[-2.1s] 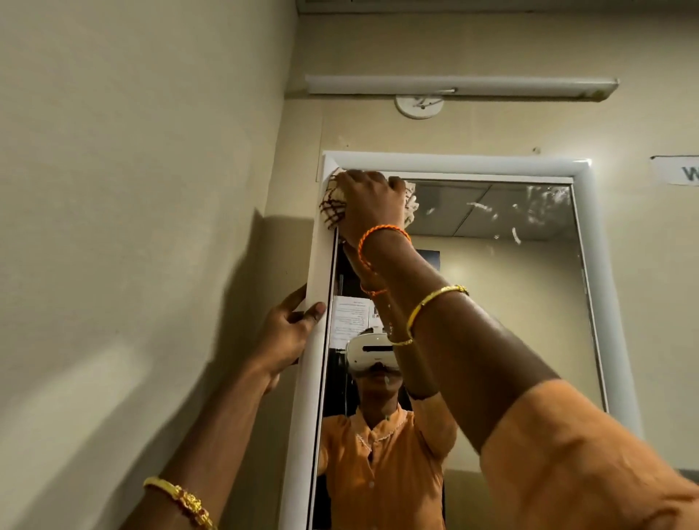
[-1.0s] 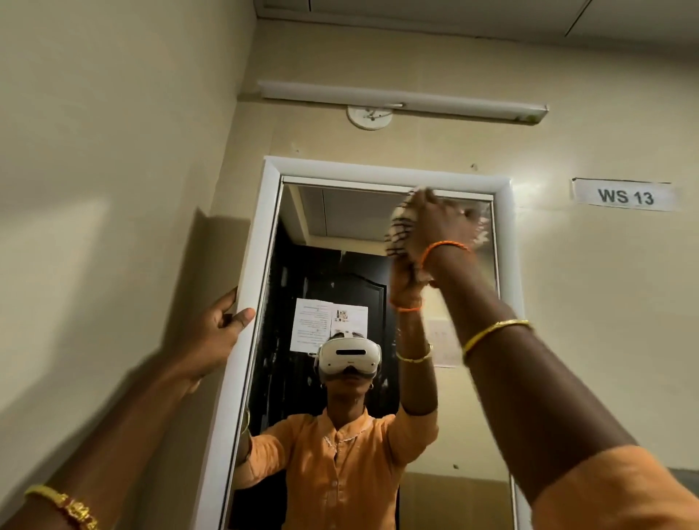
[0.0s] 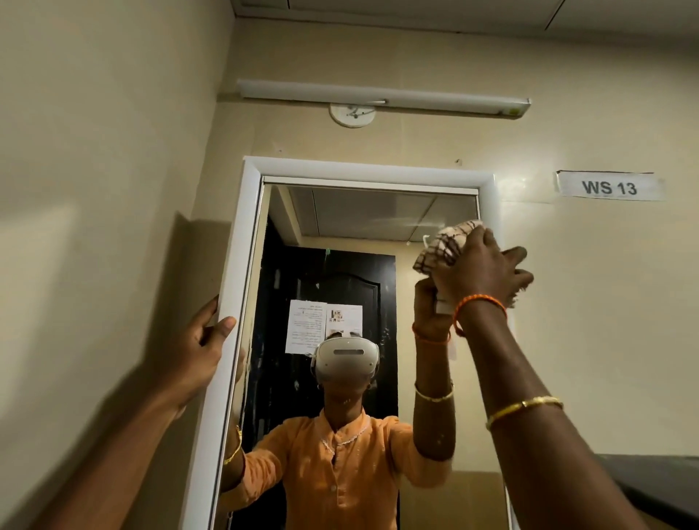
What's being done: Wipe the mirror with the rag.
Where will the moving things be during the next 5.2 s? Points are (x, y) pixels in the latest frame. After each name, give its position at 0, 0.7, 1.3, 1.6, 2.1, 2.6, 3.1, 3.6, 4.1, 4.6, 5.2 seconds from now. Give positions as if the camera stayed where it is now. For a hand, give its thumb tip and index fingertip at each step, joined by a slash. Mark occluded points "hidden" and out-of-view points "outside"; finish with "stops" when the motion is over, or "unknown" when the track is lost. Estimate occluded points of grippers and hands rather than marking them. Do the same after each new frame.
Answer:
cream checkered rag: (461, 257) (365, 236) (278, 247) (257, 325) (274, 282) (298, 302) (430, 268) (430, 252) (455, 328) (319, 272) (312, 319)
left hand: (233, 316)/(222, 294) (233, 319)/(223, 296) (229, 320)/(223, 289) (221, 346)/(229, 301) (217, 349)/(220, 301) (219, 344)/(221, 303) (222, 334)/(224, 307) (223, 335)/(220, 305) (224, 336)/(215, 307) (223, 338)/(216, 308) (202, 337)/(226, 320)
right hand: (438, 262)/(480, 230) (351, 240)/(369, 203) (256, 276)/(264, 232) (231, 359)/(231, 305) (247, 304)/(248, 263) (286, 331)/(281, 279) (397, 284)/(443, 243) (410, 263)/(422, 223) (442, 347)/(470, 307) (279, 290)/(305, 249) (284, 345)/(295, 297)

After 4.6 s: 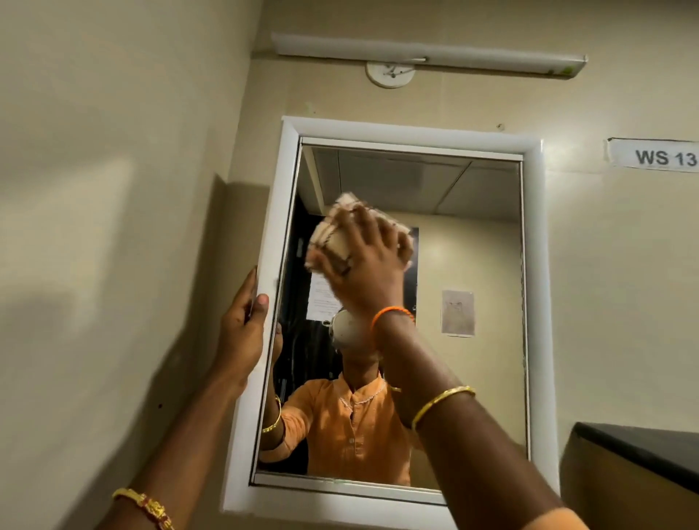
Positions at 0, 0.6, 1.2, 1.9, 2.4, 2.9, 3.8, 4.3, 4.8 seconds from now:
cream checkered rag: (356, 235) (348, 280) (497, 336) (493, 365) (378, 274) (291, 356) (288, 344) (303, 366) (407, 281)
left hand: (263, 294)/(255, 266) (245, 292)/(266, 278) (266, 305)/(259, 277) (263, 306)/(257, 279) (261, 305)/(262, 278) (211, 299)/(264, 294) (222, 308)/(264, 306) (248, 314)/(278, 322) (256, 317)/(263, 313)
right hand: (317, 251)/(342, 212) (322, 303)/(332, 259) (484, 354)/(510, 313) (480, 381)/(512, 341) (351, 296)/(377, 254) (259, 393)/(271, 332) (263, 384)/(269, 321) (275, 402)/(283, 340) (379, 298)/(407, 258)

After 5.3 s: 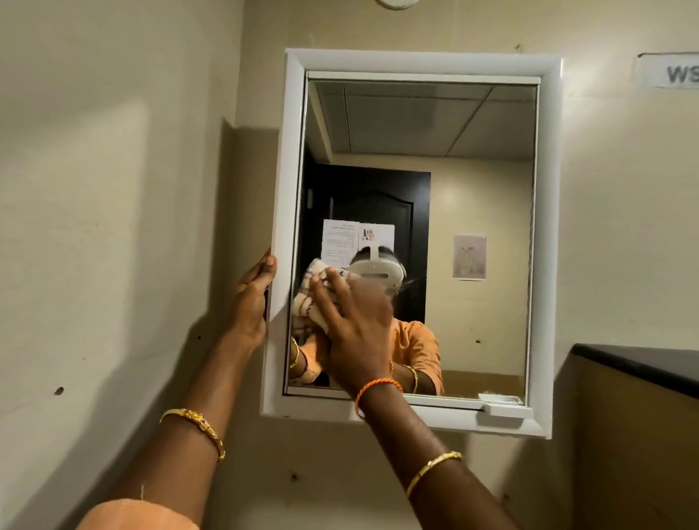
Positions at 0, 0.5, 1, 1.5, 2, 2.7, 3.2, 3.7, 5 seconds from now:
cream checkered rag: (335, 297) (441, 265) (493, 245) (487, 319) (384, 308) (423, 349) (443, 350) (393, 345) (354, 367)
left hand: (276, 258)/(281, 253) (290, 263)/(287, 261) (289, 268)/(285, 266) (279, 272)/(283, 268) (276, 276)/(274, 265) (271, 281)/(275, 271) (273, 302)/(281, 288) (272, 318)/(278, 302) (268, 321)/(276, 309)
right hand: (319, 323)/(322, 277) (406, 278)/(434, 240) (478, 262)/(507, 226) (472, 312)/(508, 294) (359, 332)/(375, 285) (403, 364)/(440, 329) (426, 356)/(470, 332) (373, 352)/(413, 328) (347, 394)/(328, 359)

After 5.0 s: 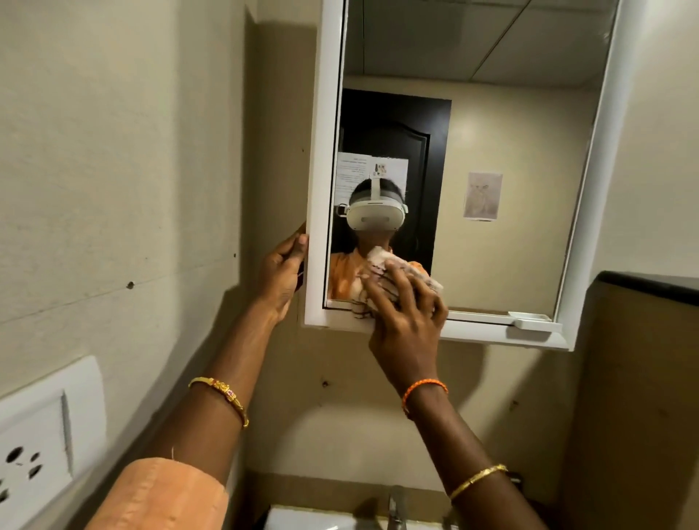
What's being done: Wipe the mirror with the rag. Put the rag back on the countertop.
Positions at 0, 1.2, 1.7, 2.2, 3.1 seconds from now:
cream checkered rag: (393, 283) (570, 252) (392, 283) (378, 307) (632, 304)
left hand: (305, 239)/(311, 229) (326, 259)/(307, 242) (332, 258)/(305, 242) (366, 284)/(384, 298) (620, 308)/(643, 311)
right hand: (386, 308)/(368, 276) (557, 254)/(590, 222) (378, 321)/(381, 271) (392, 291)/(380, 275) (669, 295)/(637, 291)

